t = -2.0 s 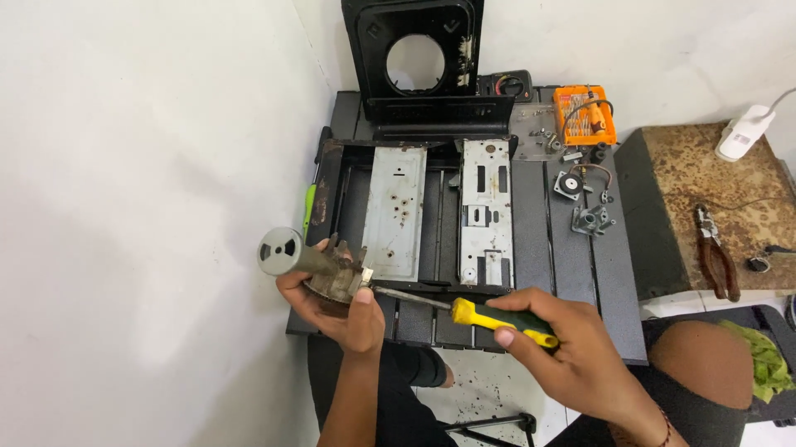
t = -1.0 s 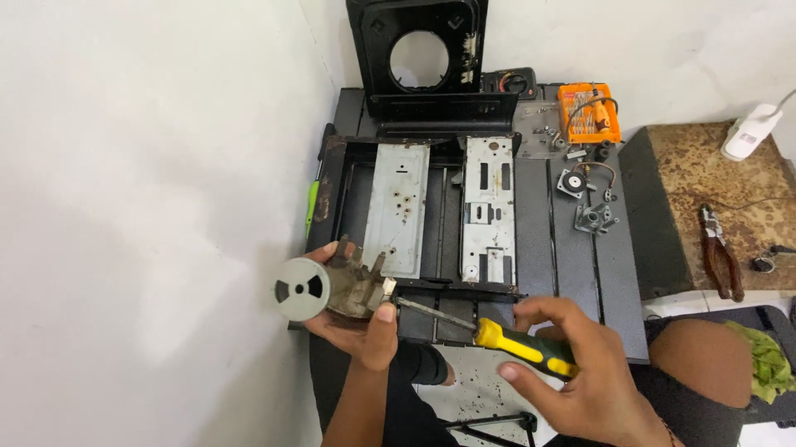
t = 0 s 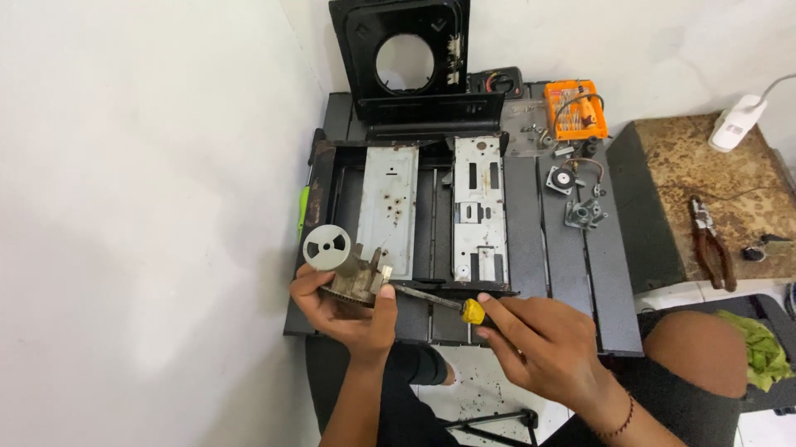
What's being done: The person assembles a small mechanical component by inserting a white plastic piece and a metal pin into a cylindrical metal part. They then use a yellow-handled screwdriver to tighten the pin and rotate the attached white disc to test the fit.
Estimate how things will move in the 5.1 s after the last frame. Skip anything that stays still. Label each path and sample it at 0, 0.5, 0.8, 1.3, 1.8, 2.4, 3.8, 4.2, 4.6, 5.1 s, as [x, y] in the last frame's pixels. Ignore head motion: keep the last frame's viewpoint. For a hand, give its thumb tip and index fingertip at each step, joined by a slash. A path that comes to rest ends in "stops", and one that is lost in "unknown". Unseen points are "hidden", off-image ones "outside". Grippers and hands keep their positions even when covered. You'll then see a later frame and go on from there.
metal stove burner with tube and pale disc: [348, 271] [359, 276] [362, 254] [383, 247] [388, 246] [408, 247] [421, 247] [418, 247] [418, 243] [455, 262]
yellow and black screwdriver: [474, 312] [474, 325] [478, 315] [490, 292] [492, 284] [508, 290] [535, 279] [532, 278] [555, 253] [531, 266]
left hand: [382, 286]/[333, 280] [391, 293]/[339, 278] [411, 291]/[348, 256] [407, 266]/[367, 237] [414, 263]/[372, 237] [419, 265]/[396, 238] [453, 268]/[415, 247] [448, 267]/[413, 246] [436, 269]/[413, 254] [464, 291]/[449, 276]
right hand: [480, 334]/[481, 298] [484, 333]/[472, 317] [480, 328]/[484, 309] [498, 307]/[492, 288] [498, 298]/[496, 278] [514, 301]/[500, 286] [535, 293]/[530, 272] [530, 296]/[527, 267] [546, 267]/[552, 261] [533, 257]/[540, 250]

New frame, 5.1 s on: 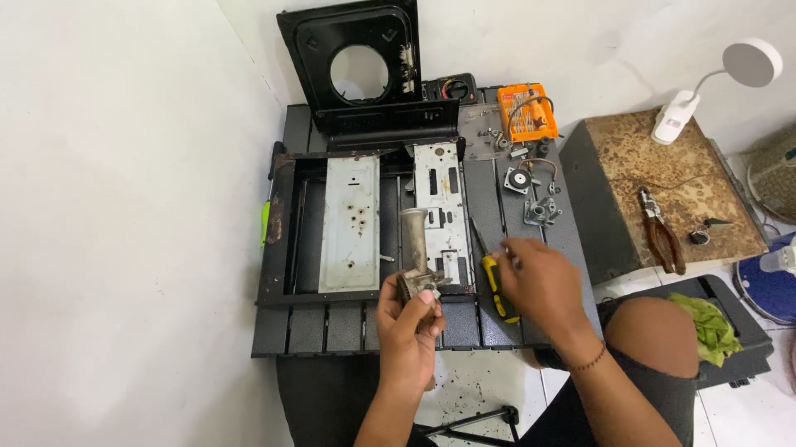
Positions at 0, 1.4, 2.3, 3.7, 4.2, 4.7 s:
metal stove burner with tube and pale disc: [419, 267] [435, 289] [433, 301] [426, 290] [432, 290] [424, 291]
left hand: [429, 295]/[415, 281] [452, 319]/[425, 289] [463, 339]/[418, 310] [464, 320]/[415, 282] [473, 325]/[416, 279] [465, 323]/[413, 279]
right hand: [495, 256]/[501, 249] [473, 304]/[478, 302] [476, 314]/[473, 309] [472, 300]/[465, 282] [474, 295]/[468, 286] [471, 295]/[464, 290]

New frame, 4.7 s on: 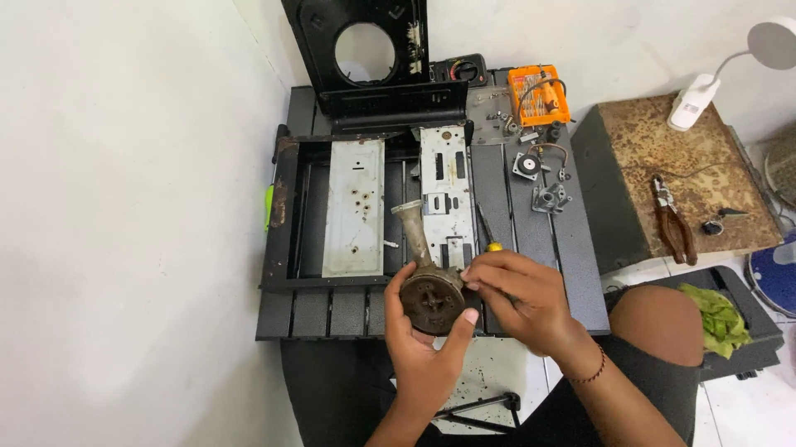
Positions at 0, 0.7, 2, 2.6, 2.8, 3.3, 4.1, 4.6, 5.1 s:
metal stove burner with tube and pale disc: [428, 278] [431, 277] [437, 277] [398, 286] [396, 288] [401, 279] [405, 290] stops
small silver metal bracket: hidden hidden [474, 285] [466, 231] [451, 230] stops
small metal screw: hidden [466, 277] [476, 280] [465, 261] [461, 255] [452, 240] [441, 292] stops
left hand: [468, 311]/[417, 266] [473, 312]/[417, 268] [458, 328]/[439, 274] [390, 322]/[402, 285] [394, 328]/[398, 292] [424, 314]/[399, 279] [442, 329]/[400, 278] stops
right hand: [475, 282]/[468, 278] [471, 284]/[468, 275] [487, 286]/[481, 277] [471, 233]/[465, 230] [454, 231]/[452, 228] [455, 248]/[447, 239] [450, 304]/[445, 291] stops

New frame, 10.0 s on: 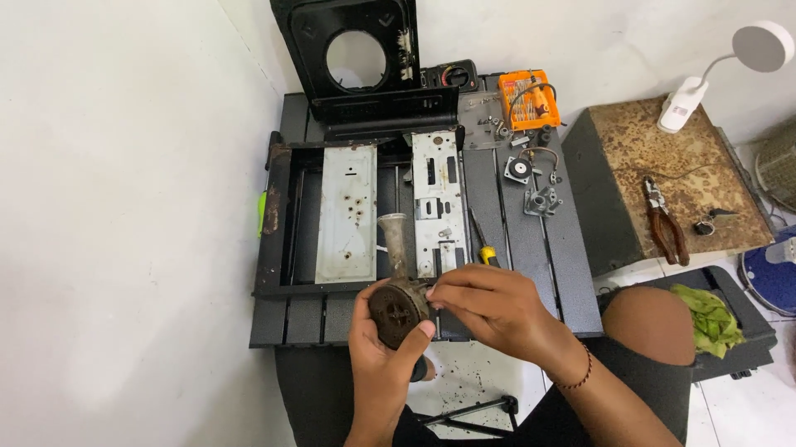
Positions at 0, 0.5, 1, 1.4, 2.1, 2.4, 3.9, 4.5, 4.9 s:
metal stove burner with tube and pale disc: [399, 293] [401, 294] [401, 294] [400, 296] [390, 295] [390, 297] [421, 209] stops
small metal screw: [429, 297] [431, 297] [432, 299] [432, 299] hidden hidden [452, 211] stops
left hand: [428, 321]/[398, 287] [429, 321]/[401, 288] [429, 324]/[399, 287] [429, 324]/[401, 290] [431, 326]/[380, 285] [433, 328]/[379, 288] [458, 237]/[409, 191] [456, 236]/[418, 189] [456, 234]/[422, 186]
right hand: [441, 303]/[431, 297] [427, 312]/[437, 295] [430, 315]/[436, 298] [428, 309]/[436, 299] [430, 310]/[431, 274] [466, 276]/[458, 265] [454, 208]/[450, 225] [455, 216]/[451, 211] [452, 218]/[450, 215]

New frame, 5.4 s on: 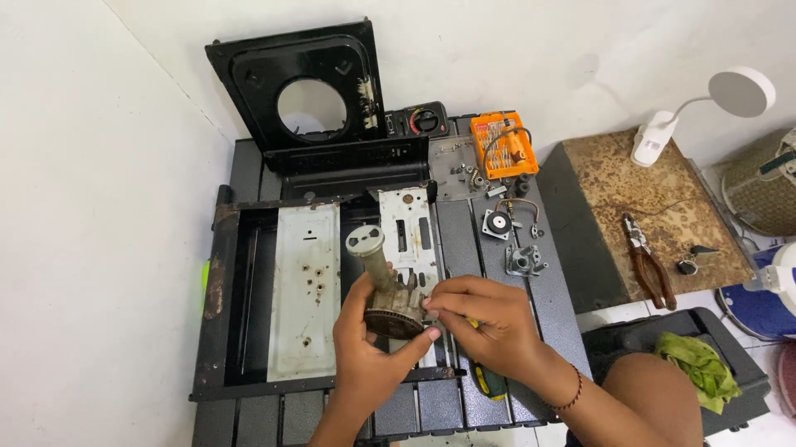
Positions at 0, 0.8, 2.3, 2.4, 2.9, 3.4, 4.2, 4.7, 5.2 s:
metal stove burner with tube and pale disc: [389, 294] [400, 306] [394, 303] [396, 306] [401, 309] [416, 325] [378, 293] [339, 320] [334, 313]
small metal screw: [424, 305] [430, 303] [435, 312] [436, 311] [437, 318] [429, 309] [415, 294] [396, 311] [383, 308]
left hand: [433, 329]/[391, 267] [430, 319]/[392, 284] [437, 339]/[389, 288] [437, 336]/[387, 285] [438, 331]/[389, 287] [440, 334]/[399, 305] [419, 335]/[362, 270] [395, 354]/[314, 276] [386, 344]/[308, 271]
right hand: [436, 311]/[424, 304] [433, 308]/[429, 304] [434, 319]/[435, 314] [439, 317]/[437, 313] [442, 317]/[439, 308] [449, 312]/[438, 325] [414, 298]/[413, 304] [403, 321]/[396, 304] [389, 308]/[384, 309]

